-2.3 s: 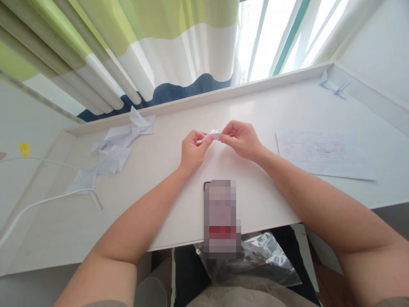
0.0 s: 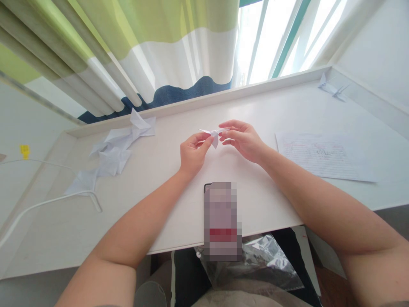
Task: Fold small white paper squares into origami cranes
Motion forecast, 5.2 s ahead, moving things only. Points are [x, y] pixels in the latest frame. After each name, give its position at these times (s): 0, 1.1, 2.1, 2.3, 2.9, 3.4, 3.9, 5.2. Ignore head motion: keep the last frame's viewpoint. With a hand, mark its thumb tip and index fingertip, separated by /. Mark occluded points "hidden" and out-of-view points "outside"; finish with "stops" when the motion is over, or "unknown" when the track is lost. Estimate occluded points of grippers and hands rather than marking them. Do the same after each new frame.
left hand: [214, 137]/[210, 136] [214, 136]/[206, 139] [219, 146]/[216, 142] [216, 145]/[216, 144] [214, 143]/[213, 138] [215, 144]/[216, 138] [218, 144]/[218, 142] [215, 134]/[215, 139]
right hand: [220, 135]/[220, 128] [214, 133]/[215, 133] [221, 128]/[222, 130] [221, 129]/[222, 131] [218, 136]/[217, 140] [218, 137]/[219, 142] [217, 137]/[219, 141] [216, 139]/[210, 136]

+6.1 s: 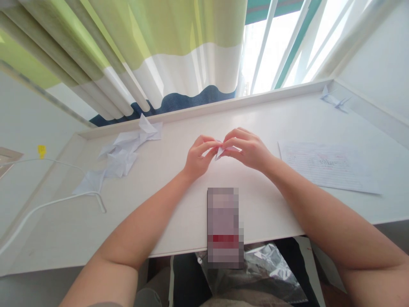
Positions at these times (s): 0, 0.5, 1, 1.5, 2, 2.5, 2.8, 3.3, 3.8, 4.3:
left hand: [218, 148]/[223, 147] [219, 148]/[224, 147] [217, 147]/[219, 147] [221, 148]/[220, 147] [220, 148]/[220, 148] [220, 147]/[222, 146] [218, 147]/[221, 147] [216, 142]/[215, 142] [219, 147]/[218, 139] [220, 150]/[220, 141]
right hand: [219, 151]/[222, 152] [219, 153]/[222, 151] [222, 148]/[221, 147] [221, 148]/[220, 149] [227, 142]/[223, 148] [224, 144]/[222, 149] [227, 144]/[222, 149] [228, 143]/[223, 146] [224, 147]/[218, 148] [222, 147]/[218, 149]

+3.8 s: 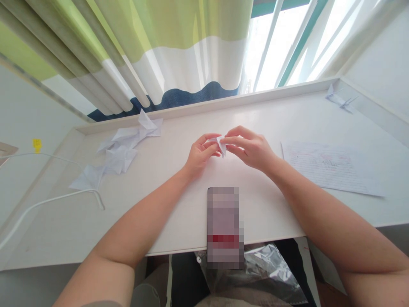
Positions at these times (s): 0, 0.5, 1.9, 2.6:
left hand: [220, 145]/[220, 137] [222, 148]/[221, 139] [224, 143]/[220, 146] [225, 142]/[224, 143]

